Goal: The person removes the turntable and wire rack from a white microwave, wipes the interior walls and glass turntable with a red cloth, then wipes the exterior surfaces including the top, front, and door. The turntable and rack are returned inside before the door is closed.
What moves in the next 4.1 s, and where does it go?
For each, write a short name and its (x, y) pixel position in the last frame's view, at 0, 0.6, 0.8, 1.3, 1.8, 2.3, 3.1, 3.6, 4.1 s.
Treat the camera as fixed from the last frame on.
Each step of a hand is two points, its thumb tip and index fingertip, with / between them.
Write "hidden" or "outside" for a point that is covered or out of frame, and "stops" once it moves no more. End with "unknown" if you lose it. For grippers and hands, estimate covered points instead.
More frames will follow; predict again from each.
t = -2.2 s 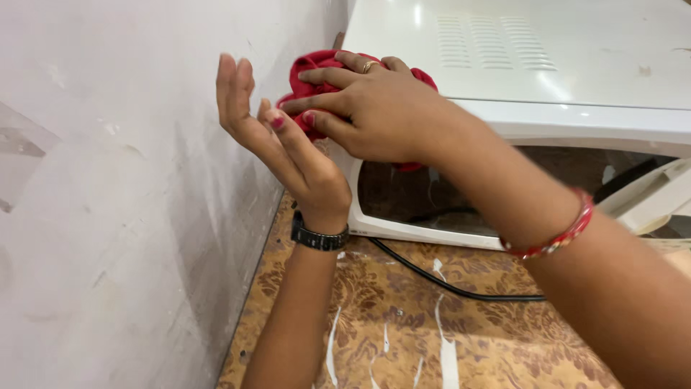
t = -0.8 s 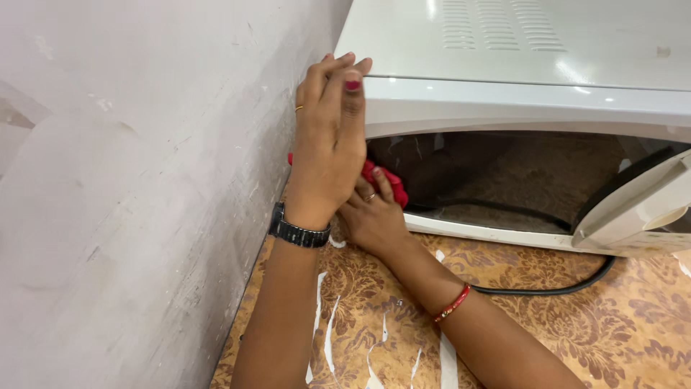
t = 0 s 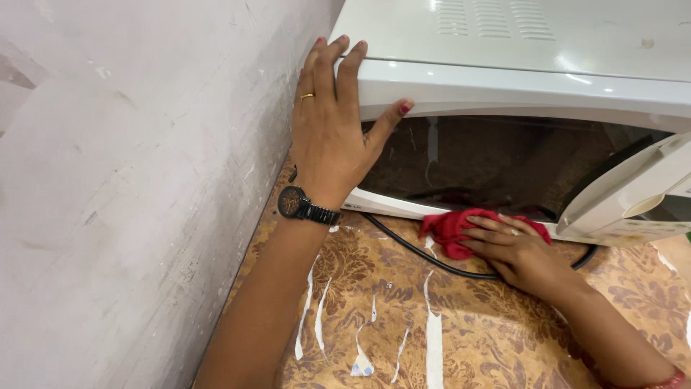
red cloth: (470, 230) (471, 13) (501, 12) outside outside outside outside outside (464, 60)
left hand: (407, 104)/(359, 49) (389, 10)/(371, 17) (382, 34)/(367, 21) (383, 42)/(369, 19) (379, 47)/(369, 20) (371, 47)/(365, 24) (370, 44)/(364, 21) (377, 44)/(369, 23) (372, 39)/(368, 23)
right hand: (486, 260)/(467, 241) (455, 65)/(434, 36) (478, 38)/(467, 8) (414, 36)/(400, 18) outside outside outside outside (392, 94)/(403, 56)

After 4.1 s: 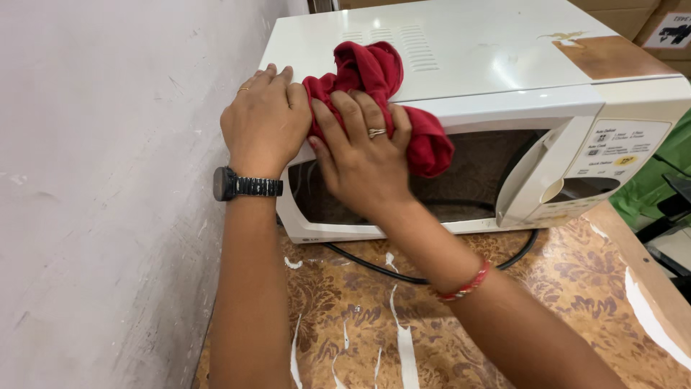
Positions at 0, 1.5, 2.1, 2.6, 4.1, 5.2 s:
red cloth: (373, 97) (464, 227) (493, 214) (440, 255) (476, 211) (444, 257)
left hand: (290, 87)/(286, 71) (457, 172)/(450, 176) (543, 188)/(533, 158) (502, 222)/(498, 211) (499, 207)/(524, 166) (460, 252)/(486, 227)
right hand: (316, 135)/(318, 101) (641, 149)/(661, 125) (637, 105)/(651, 82) (632, 106)/(646, 84) (642, 104)/(656, 87) (643, 105)/(659, 85)

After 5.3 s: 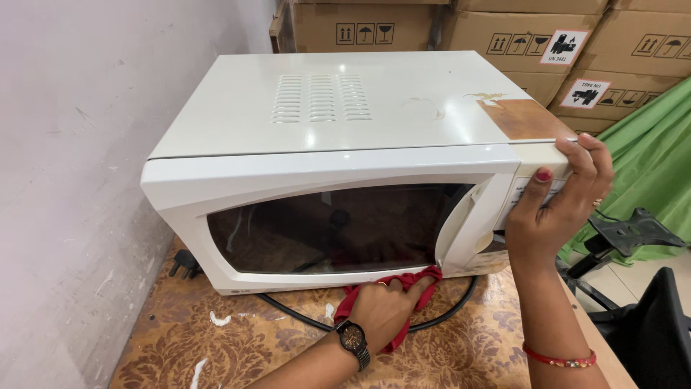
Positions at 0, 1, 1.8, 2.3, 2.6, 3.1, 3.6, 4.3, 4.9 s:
red cloth: (389, 303) (253, 318) (385, 210) (407, 143) (411, 144) (434, 111) (306, 109) (466, 161) (480, 165)
left hand: (400, 301)/(424, 273) (233, 312)/(228, 290) (329, 230)/(338, 180) (198, 141)/(196, 35) (180, 146)/(190, 131) (168, 164)/(187, 138) (173, 161)/(193, 137) (165, 160)/(184, 142) (161, 163)/(182, 146)
right hand: (544, 168)/(558, 147) (524, 185)/(562, 156) (351, 341)/(341, 311) (443, 44)/(437, 11) (367, 167)/(368, 114) (379, 71)/(411, 56) (270, 61)/(286, 48) (485, 107)/(486, 97) (441, 100)/(453, 84)

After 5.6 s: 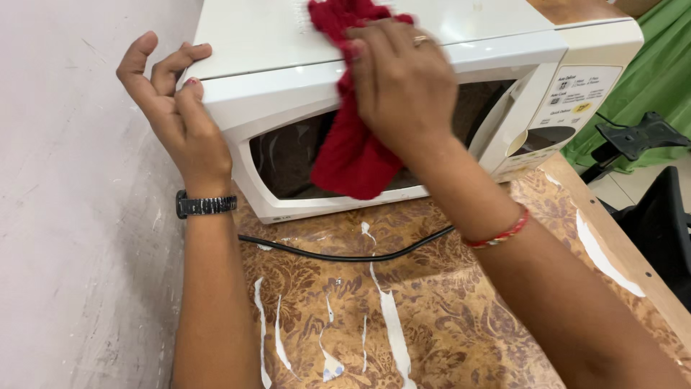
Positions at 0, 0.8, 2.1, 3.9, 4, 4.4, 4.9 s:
red cloth: (356, 108) (253, 111) (405, 122) hidden hidden outside (282, 41)
left hand: (193, 92)/(161, 46) (121, 92)/(201, 59) (176, 83)/(214, 70) (201, 89)/(219, 67) (206, 93)/(222, 68) (214, 100)/(223, 65) (204, 89)/(86, 91)
right hand: (363, 44)/(360, 35) (230, 129)/(216, 85) (359, 142)/(387, 102) unknown

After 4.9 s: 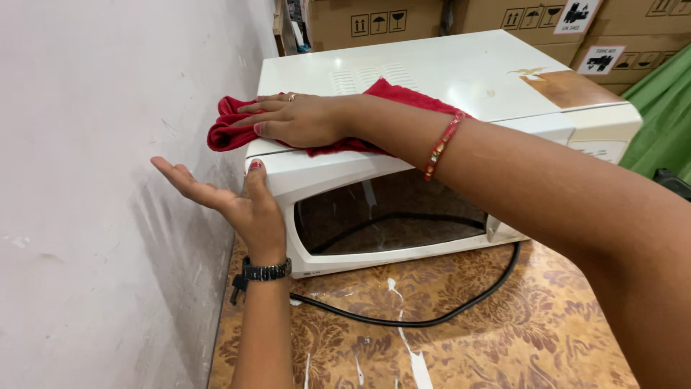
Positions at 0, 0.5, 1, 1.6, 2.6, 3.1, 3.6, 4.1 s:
red cloth: (318, 121) (582, 139) (397, 155) (352, 115) (518, 64) (586, 131) (549, 183) (330, 170)
left hand: (253, 161)/(163, 167) (256, 168)/(192, 134) (347, 144)/(325, 120) (351, 156)/(318, 124) (349, 162)/(318, 135) (350, 164)/(320, 142) (345, 166)/(317, 143) (328, 170)/(287, 120)
right hand: (258, 129)/(236, 124) (519, 95)/(499, 72) (366, 125)/(348, 103) (318, 105)/(296, 84) (462, 32)/(491, 27) (532, 46)/(544, 52) (555, 100)/(553, 86) (309, 164)/(315, 137)

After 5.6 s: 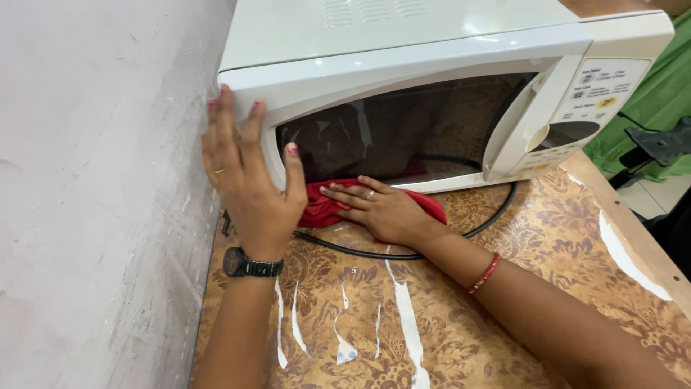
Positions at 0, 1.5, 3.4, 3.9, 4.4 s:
red cloth: (351, 205) (437, 112) (330, 39) (567, 6) hidden
left hand: (288, 146)/(257, 100) (286, 97)/(300, 65) (279, 101)/(281, 64) (283, 89)/(286, 70) (282, 52)/(285, 44)
right hand: (357, 225)/(339, 209) (419, 126)/(431, 104) (327, 49)/(330, 33) outside unknown

